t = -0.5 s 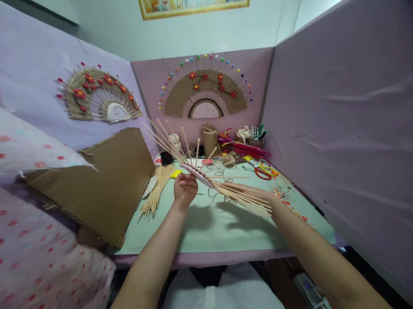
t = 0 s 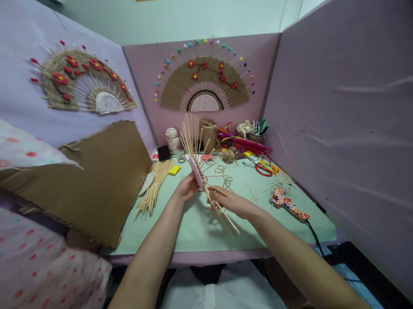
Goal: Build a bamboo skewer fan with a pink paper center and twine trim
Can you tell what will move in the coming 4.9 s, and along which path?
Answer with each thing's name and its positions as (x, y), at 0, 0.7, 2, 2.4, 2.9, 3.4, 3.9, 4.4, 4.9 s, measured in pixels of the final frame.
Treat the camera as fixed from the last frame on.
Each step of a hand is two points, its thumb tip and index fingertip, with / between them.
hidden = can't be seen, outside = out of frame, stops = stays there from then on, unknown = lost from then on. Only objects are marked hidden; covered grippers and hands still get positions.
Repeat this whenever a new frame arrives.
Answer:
bamboo skewer fan with pink paper center: (197, 174) (185, 173) (205, 193) (207, 198) (208, 202) (207, 203) (208, 198) stops
loose strand of jute twine: (223, 179) (221, 187) (224, 188) (224, 176) (224, 183) (224, 190) (224, 197) (224, 188) (222, 186)
left hand: (197, 169)/(199, 173) (190, 177)/(192, 169) (208, 195)/(212, 188) (211, 199)/(209, 194) (212, 200)/(211, 197) (212, 200)/(211, 195) (210, 199)/(213, 193) (211, 199)/(217, 193) (210, 198)/(216, 191)
right hand: (209, 191)/(205, 195) (201, 215)/(196, 217) (226, 184)/(225, 179) (217, 188)/(210, 184) (216, 192)/(209, 187) (218, 196)/(209, 190) (216, 199)/(215, 187) (224, 181)/(220, 184) (220, 185)/(216, 184)

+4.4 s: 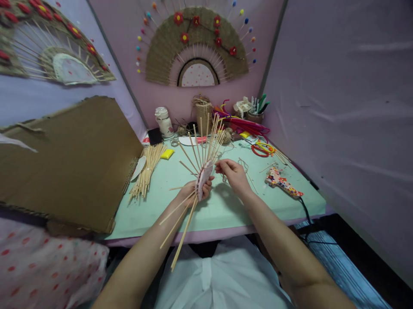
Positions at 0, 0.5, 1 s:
right hand: (220, 162)/(215, 167) (215, 167)/(210, 166) (219, 177)/(217, 169)

